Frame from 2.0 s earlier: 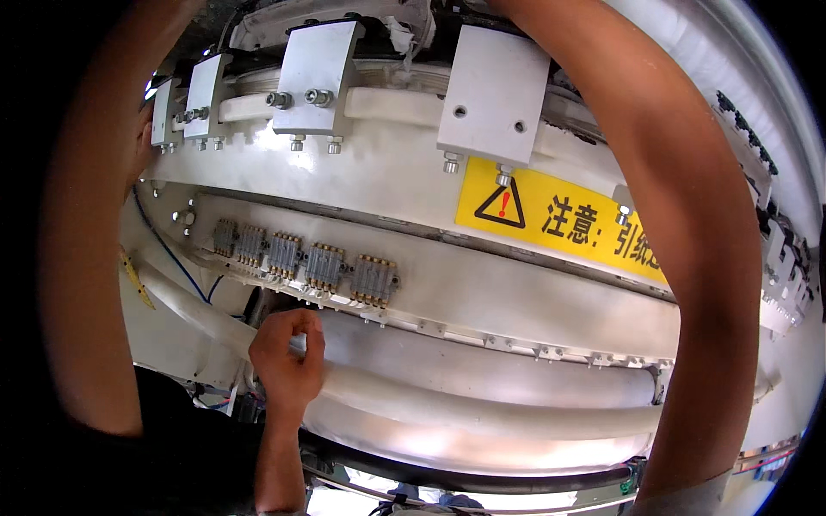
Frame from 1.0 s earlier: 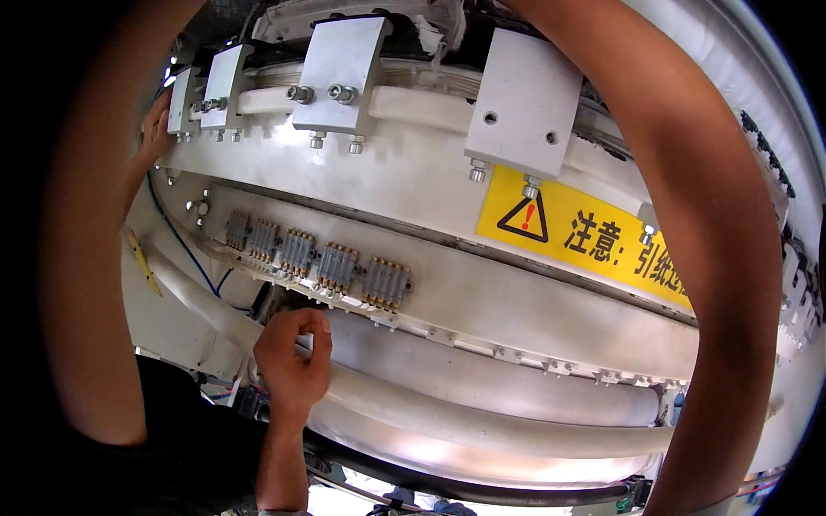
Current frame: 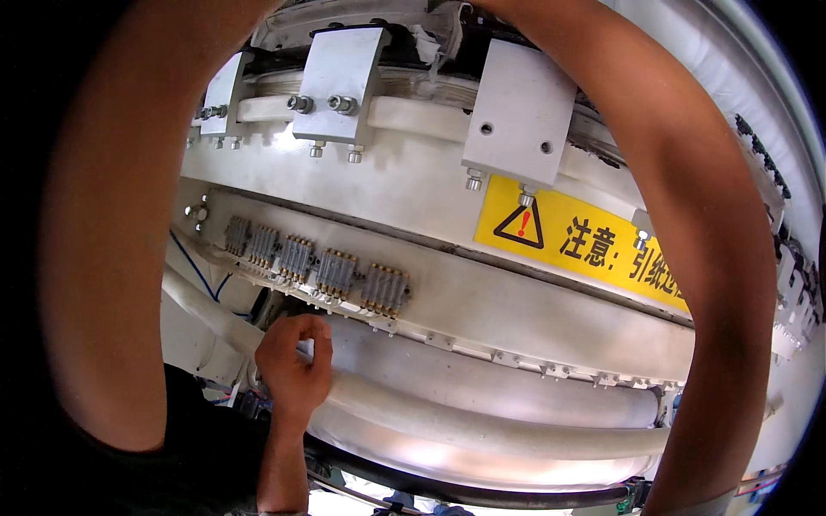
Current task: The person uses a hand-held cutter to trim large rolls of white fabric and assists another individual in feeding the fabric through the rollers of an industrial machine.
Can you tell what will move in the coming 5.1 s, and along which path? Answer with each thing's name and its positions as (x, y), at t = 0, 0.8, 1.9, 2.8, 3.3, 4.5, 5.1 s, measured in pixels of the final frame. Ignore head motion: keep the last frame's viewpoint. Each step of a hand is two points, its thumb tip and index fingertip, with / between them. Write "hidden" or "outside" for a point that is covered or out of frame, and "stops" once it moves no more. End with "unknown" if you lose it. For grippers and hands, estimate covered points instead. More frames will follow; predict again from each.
left hand: (323, 329)/(321, 328) (316, 329)/(312, 326) (316, 327)/(312, 324) (315, 328)/(313, 325) (266, 284)/(261, 269) outside outside

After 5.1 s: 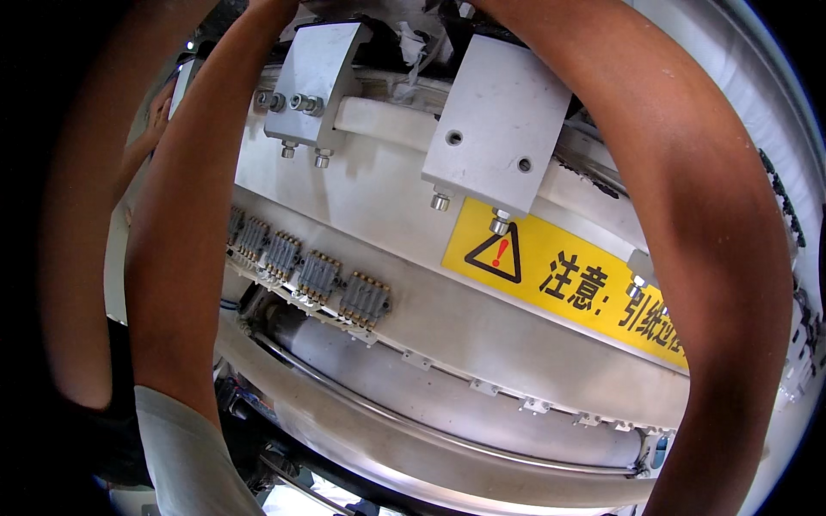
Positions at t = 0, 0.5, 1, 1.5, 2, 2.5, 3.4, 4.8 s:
left hand: outside outside outside outside outside outside outside (297, 352)/(295, 346)

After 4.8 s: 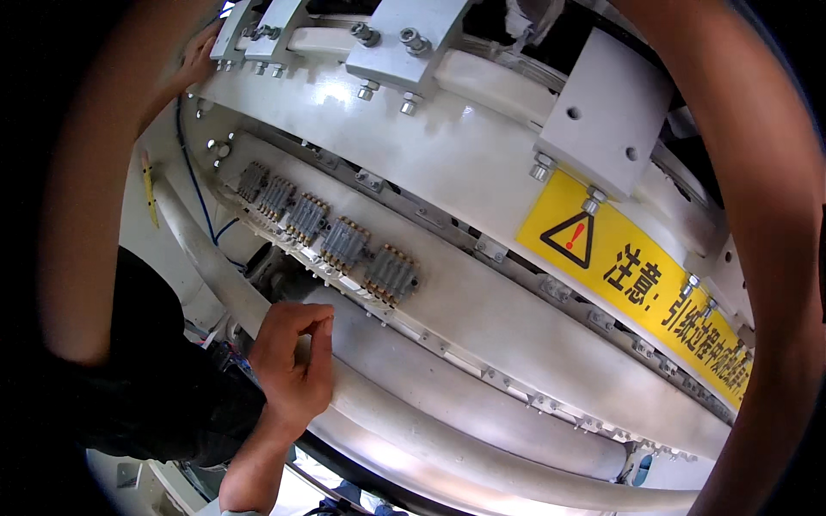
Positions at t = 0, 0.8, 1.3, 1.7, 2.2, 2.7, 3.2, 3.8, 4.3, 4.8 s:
left hand: (324, 320)/(324, 313) (321, 324)/(321, 313) (314, 322)/(318, 313) (319, 320)/(322, 311) (322, 325)/(323, 315) (327, 322)/(327, 313) (339, 326)/(337, 316) stops

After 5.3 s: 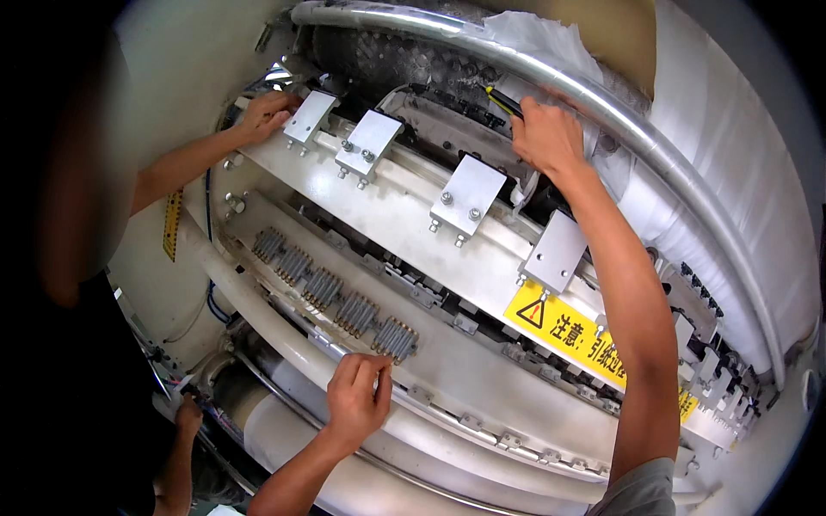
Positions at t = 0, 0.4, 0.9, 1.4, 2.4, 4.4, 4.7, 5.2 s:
yellow and black utility knife: (505, 102) (502, 95) (520, 96) (525, 119) (531, 102) (522, 107) (522, 110) (523, 114)
left hand: (385, 371)/(387, 363) (385, 372)/(386, 363) (386, 372)/(386, 364) (386, 373)/(388, 364) (525, 177)/(537, 160) (359, 359)/(360, 355) stops
right hand: (515, 120)/(529, 117) (511, 115)/(525, 110) (528, 115)/(543, 113) (535, 134)/(548, 132) (540, 126)/(556, 126) (531, 128)/(546, 127) stops

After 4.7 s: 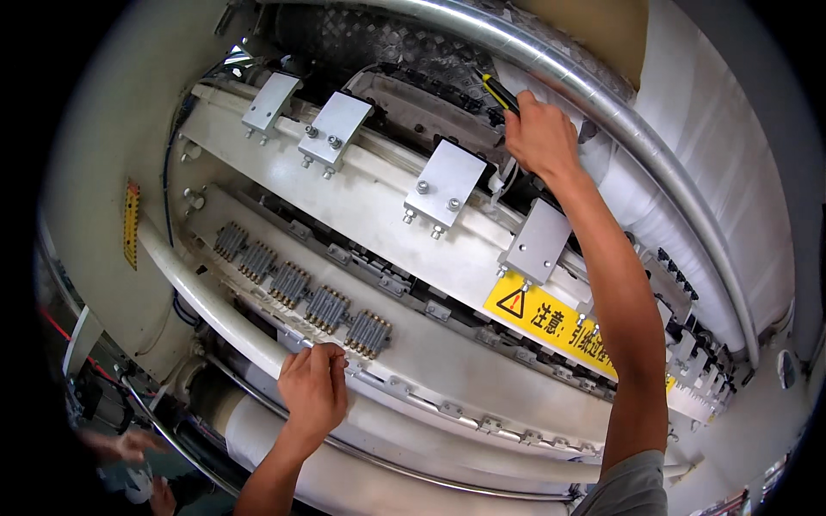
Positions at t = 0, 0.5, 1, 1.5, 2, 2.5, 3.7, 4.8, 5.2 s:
yellow and black utility knife: (501, 93) (501, 97) (497, 92) (481, 79) (480, 84) (421, 61) (624, 325) (639, 353) (569, 129)
white fabric sheet: (626, 187) (626, 187) (626, 187) (626, 187) (626, 187) (626, 187) (614, 190) (625, 199) (644, 207)
left hand: (338, 359)/(339, 356) (338, 359)/(340, 356) (338, 360)/(339, 356) (339, 359)/(339, 355) (339, 359)/(341, 354) (338, 358)/(338, 355) (512, 108)/(511, 97) (525, 142)/(528, 132) (483, 225)/(498, 213)
right hand: (509, 111)/(525, 111) (508, 112)/(521, 111) (506, 110)/(521, 109) (492, 102)/(505, 97) (488, 101)/(501, 95) (437, 76)/(449, 66) (626, 341)/(633, 321) (635, 365)/(646, 339) (576, 150)/(579, 133)

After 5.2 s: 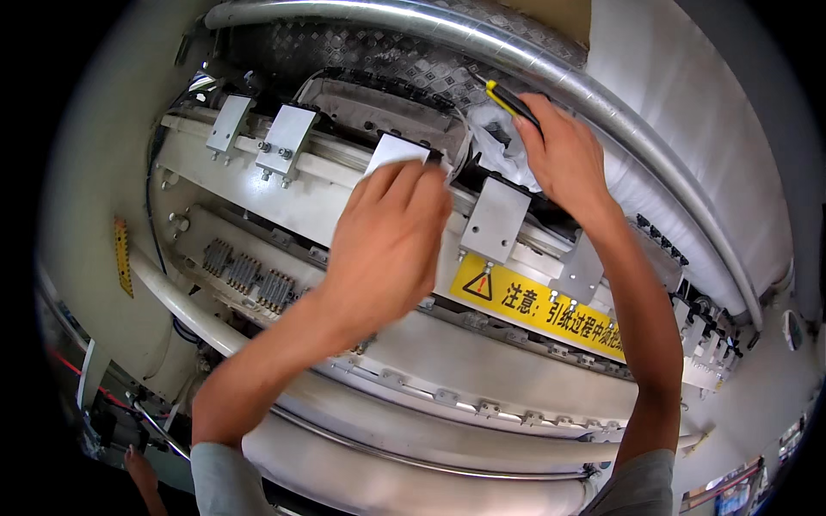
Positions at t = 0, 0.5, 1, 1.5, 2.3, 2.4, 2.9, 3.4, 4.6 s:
yellow and black utility knife: (514, 103) (506, 95) (502, 103) (505, 93) (503, 96) (502, 96) (496, 94) (500, 94) (494, 89)
left hand: (425, 214)/(436, 200) (305, 317)/(311, 306) (318, 328)/(320, 317) stops
right hand: (523, 123)/(527, 106) (508, 109)/(514, 97) (503, 106)/(500, 103) (506, 105)/(510, 97) (509, 108)/(512, 100) (508, 108)/(512, 100) (502, 107)/(509, 96) (505, 106)/(512, 97) (507, 109)/(506, 86)

